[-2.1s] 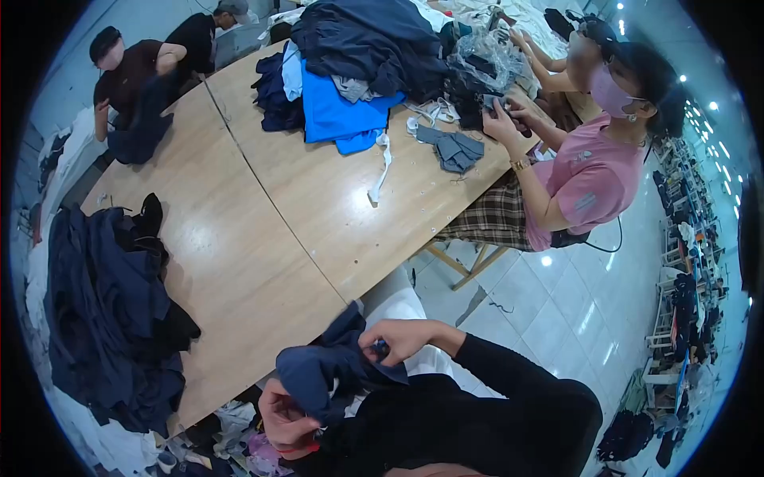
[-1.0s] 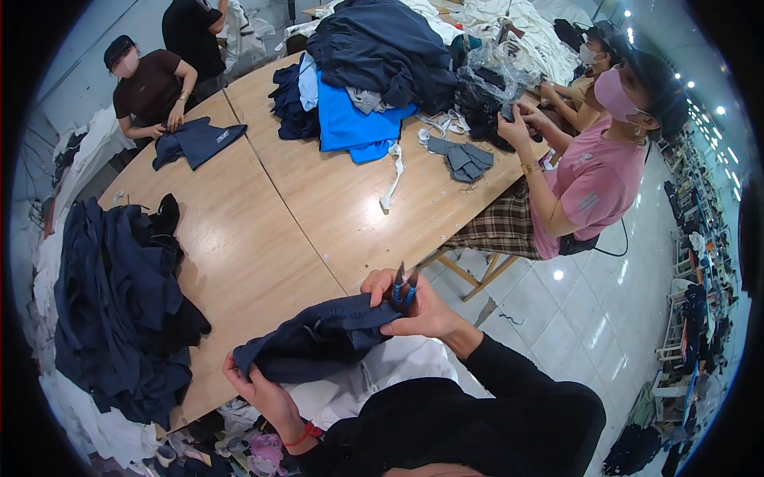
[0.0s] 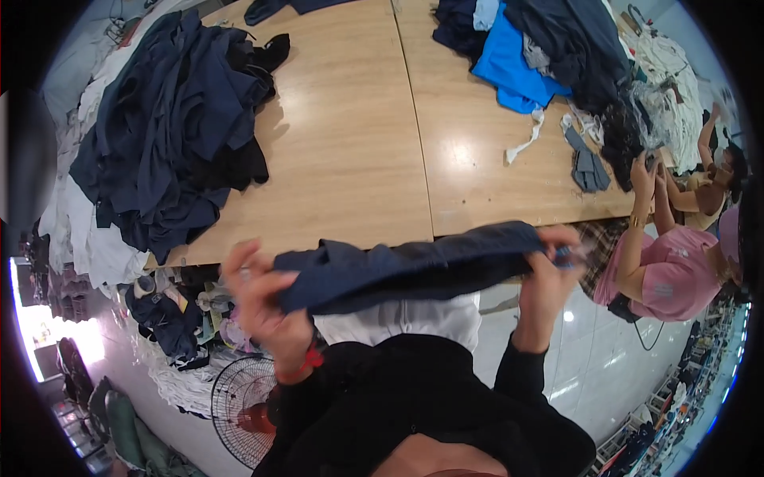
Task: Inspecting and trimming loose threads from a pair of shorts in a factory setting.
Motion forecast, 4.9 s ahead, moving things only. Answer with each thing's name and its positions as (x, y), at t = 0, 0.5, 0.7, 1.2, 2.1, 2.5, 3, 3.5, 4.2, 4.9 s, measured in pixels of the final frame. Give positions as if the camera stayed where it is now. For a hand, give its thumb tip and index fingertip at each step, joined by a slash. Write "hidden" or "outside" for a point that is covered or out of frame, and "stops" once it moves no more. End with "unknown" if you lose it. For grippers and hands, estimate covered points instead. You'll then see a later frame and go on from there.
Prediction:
navy blue shorts: (406, 270) (351, 177) (372, 166) (371, 180) (98, 78) hidden hidden hidden hidden hidden
blue thread snips: (566, 254) (647, 215) (564, 222) (454, 235) (511, 225) (486, 217) (455, 175) (452, 170) (472, 176) (462, 164)
left hand: (299, 279)/(289, 273) (161, 187)/(93, 168) (274, 237)/(273, 206) (403, 261)/(420, 204) (101, 141)/(99, 134) (350, 185)/(330, 161) (342, 187)/(326, 169) stops
right hand: (525, 248)/(543, 236) (611, 164)/(636, 161) (527, 200)/(543, 186) (434, 245)/(433, 226) (490, 218)/(486, 212) (471, 214)/(463, 221) (446, 165)/(444, 165) (449, 174)/(454, 163) (466, 173)/(465, 157) (459, 169)/(457, 170)

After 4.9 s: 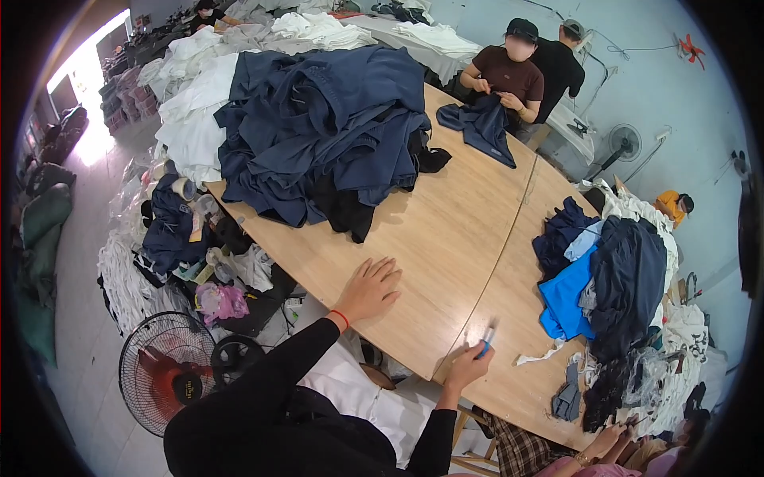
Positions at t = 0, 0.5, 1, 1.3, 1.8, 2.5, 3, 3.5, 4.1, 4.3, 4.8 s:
navy blue shorts: hidden hidden hidden hidden hidden hidden hidden (622, 285) (618, 280) (623, 286) (560, 273)
blue thread snips: (486, 341) (461, 335) (464, 335) (463, 338) (463, 335) (490, 338) (499, 331) (498, 330) (497, 330) (497, 330) (489, 334)
left hand: (398, 293)/(399, 272) (396, 292)/(396, 271) (396, 293)/(398, 271) (396, 292)/(398, 271) (397, 291)/(399, 270) (409, 285)/(412, 272) (563, 275)/(568, 269) (585, 268)/(583, 268) (582, 277)/(583, 273) (584, 277)/(581, 275) (481, 221)/(477, 221)
right hand: (482, 343)/(479, 342) (461, 338)/(471, 330) (459, 338)/(467, 330) (460, 340)/(464, 333) (460, 338)/(464, 332) (488, 344)/(496, 349) (491, 336)/(504, 344) (496, 335)/(502, 344) (492, 335)/(501, 343) stops

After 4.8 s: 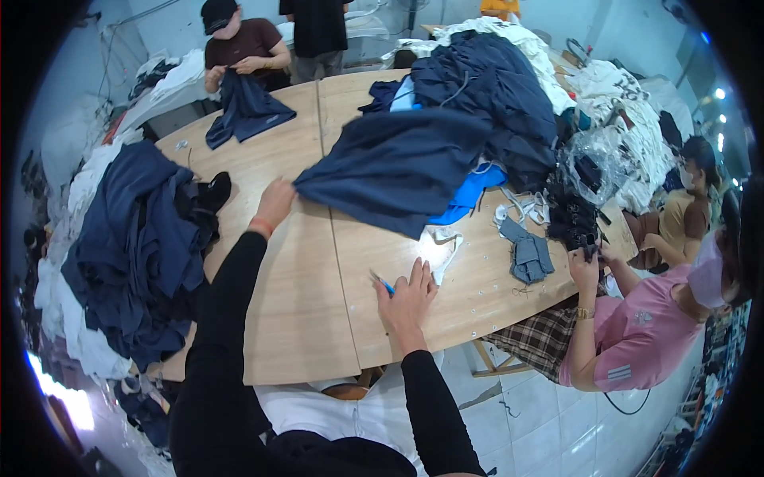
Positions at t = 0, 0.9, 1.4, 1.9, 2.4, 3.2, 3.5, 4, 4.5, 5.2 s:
navy blue shorts: (400, 167) (252, 276) (313, 327) (300, 333) (295, 338) (331, 371) (302, 374) (314, 361) (333, 367) (267, 320)
blue thread snips: (383, 284) (440, 307) (458, 302) (460, 320) (330, 316) (441, 427) (367, 416) (400, 387) (401, 380) (476, 278)
left hand: (294, 196)/(291, 198) (278, 291)/(275, 288) (227, 323)/(221, 314) (258, 336)/(253, 330) (253, 360)/(248, 351) (366, 416)/(334, 364) (361, 406)/(332, 363) (295, 390)/(297, 370) (364, 411)/(346, 373) (138, 257)/(142, 250)
right hand: (381, 283)/(401, 284) (433, 297)/(425, 300) (464, 302)/(441, 303) (460, 312)/(456, 303) (327, 322)/(336, 311) (379, 386)/(408, 385) (315, 397)/(337, 387) (364, 378)/(373, 371) (355, 379)/(376, 368) (430, 267)/(455, 257)

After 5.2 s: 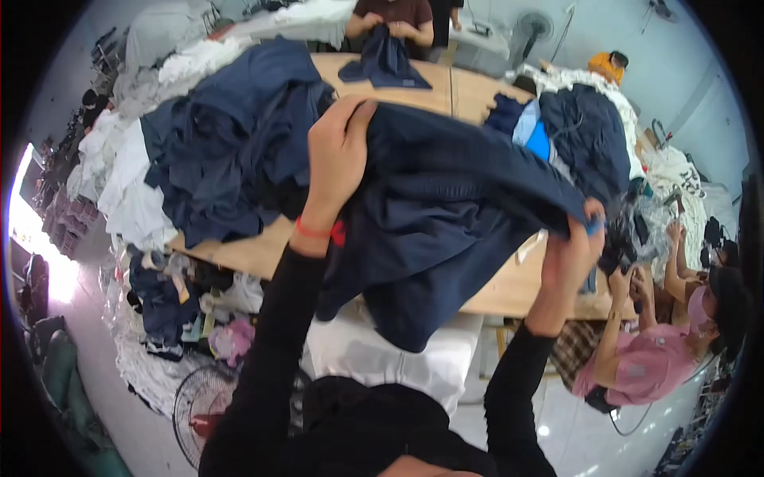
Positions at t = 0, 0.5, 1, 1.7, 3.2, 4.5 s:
navy blue shorts: (430, 215) (435, 218) (441, 222) (439, 229) (428, 286) (419, 304)
blue thread snips: (593, 224) (495, 309) (516, 310) (503, 298) (522, 314) (522, 309)
left hand: (373, 104)/(369, 103) (373, 278)/(368, 258) (388, 268)/(385, 247) (377, 243)/(382, 230) (332, 251)/(362, 249) (331, 264)/(361, 276)
right hand: (570, 211)/(585, 209) (479, 309)/(486, 304) (506, 302)/(501, 301) (489, 286)/(490, 285) (533, 301)/(528, 307) (513, 306)/(497, 301)

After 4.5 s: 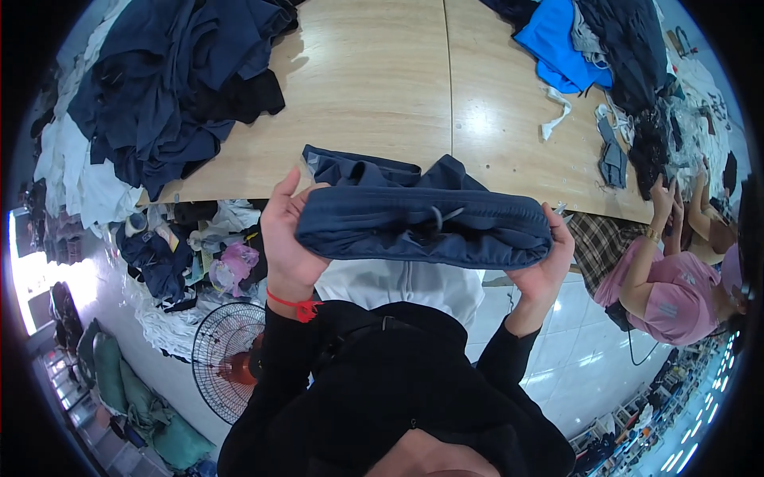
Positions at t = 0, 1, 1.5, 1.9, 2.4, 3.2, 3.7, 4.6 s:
navy blue shorts: (420, 215) (415, 216) (412, 190) (414, 193) (439, 198) (388, 104) stops
blue thread snips: (557, 215) (568, 224) (535, 222) (540, 225) (634, 241) (522, 230) (539, 173) (537, 173)
left hand: (291, 173)/(333, 183) (263, 177)/(292, 184) (281, 176)/(323, 167) (292, 174)/(328, 168) (296, 135)/(288, 114) (362, 281)/(365, 188) (246, 455)/outside (345, 195)/(367, 174)
right hand: (546, 207)/(526, 201) (555, 214)/(546, 217) (534, 202)/(535, 212) (546, 206)/(542, 210) (600, 189)/(611, 184) (503, 213)/(505, 204) (532, 155)/(529, 154) (530, 158)/(528, 155)

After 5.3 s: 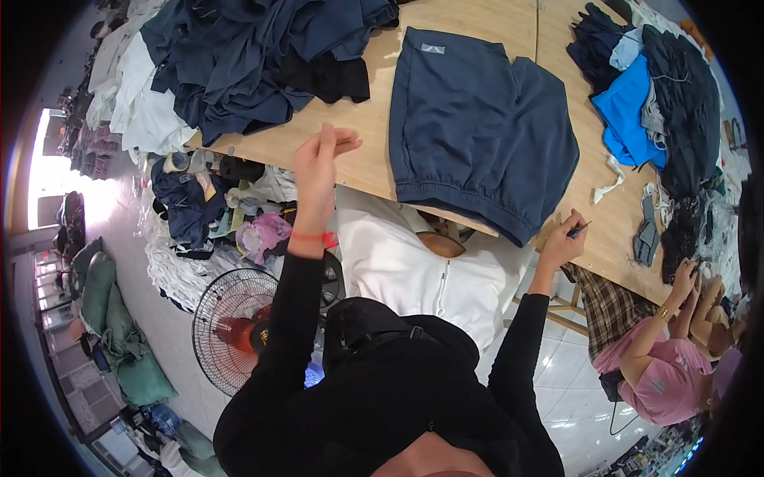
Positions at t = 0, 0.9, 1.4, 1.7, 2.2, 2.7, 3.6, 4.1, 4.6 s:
navy blue shorts: (480, 134) (479, 138) (466, 125) (456, 123) (462, 124) stops
blue thread snips: (577, 229) (572, 228) (564, 226) (563, 224) (547, 210) (568, 266) outside outside (671, 408)
left hand: (337, 128)/(347, 131) (389, 110)/(383, 103) (413, 148)/(410, 123) (451, 205)/(454, 190) (374, 131)/(373, 115) (378, 135)/(373, 115) (384, 136)/(381, 117) stops
right hand: (575, 214)/(574, 212) (573, 212)/(571, 212) (566, 211)/(567, 210) (565, 209)/(567, 207) (552, 206)/(559, 201) (664, 455)/(665, 452) unknown

